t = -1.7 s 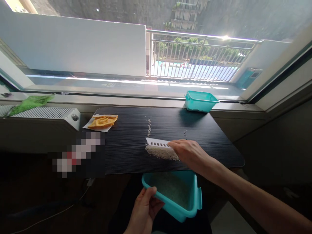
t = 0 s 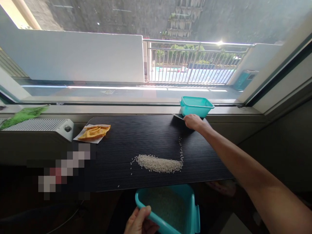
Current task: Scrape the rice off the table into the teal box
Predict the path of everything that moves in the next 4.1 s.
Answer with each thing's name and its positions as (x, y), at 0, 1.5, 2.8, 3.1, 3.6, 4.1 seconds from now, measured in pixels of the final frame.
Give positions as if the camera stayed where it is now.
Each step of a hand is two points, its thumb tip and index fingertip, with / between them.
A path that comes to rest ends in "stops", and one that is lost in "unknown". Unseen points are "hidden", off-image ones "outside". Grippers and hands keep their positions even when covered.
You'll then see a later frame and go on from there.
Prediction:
teal plastic box: (167, 209) (167, 226) (144, 221) (140, 222) (124, 223) (110, 231)
white slotted scraper card: (181, 118) (171, 157) (151, 176) (148, 193) (132, 168) (117, 162)
pile of white rice: (158, 164) (150, 165) (141, 183) (145, 207) (133, 211) (121, 217)
left hand: (152, 204)/(145, 206) (151, 210)/(148, 213) (133, 210)/(130, 211) (130, 213)/(127, 213) (116, 218)/(111, 220) (103, 226)/(99, 227)
right hand: (188, 122)/(186, 124) (189, 162)/(186, 168) (171, 184)/(168, 190) (171, 200)/(170, 213) (148, 173)/(145, 177) (135, 163)/(134, 167)

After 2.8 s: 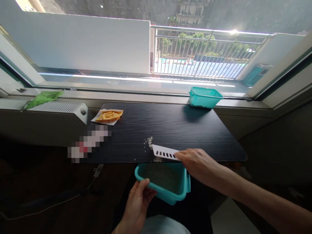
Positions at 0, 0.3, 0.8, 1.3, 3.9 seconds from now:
teal plastic box: (163, 181) (160, 183) (147, 182) (137, 186) (216, 107)
white slotted scraper card: (165, 153) (165, 163) (148, 146) (135, 140) hidden
pile of white rice: (157, 157) (159, 178) (149, 179) (140, 182) (214, 106)
left hand: (149, 179)/(147, 179) (146, 181)/(144, 180) (135, 183)/(132, 184) (126, 187)/(123, 188) (176, 132)/(175, 131)
right hand: (184, 159)/(180, 164) (185, 168)/(184, 177) (162, 150)/(160, 153) (151, 140)/(150, 145) unknown

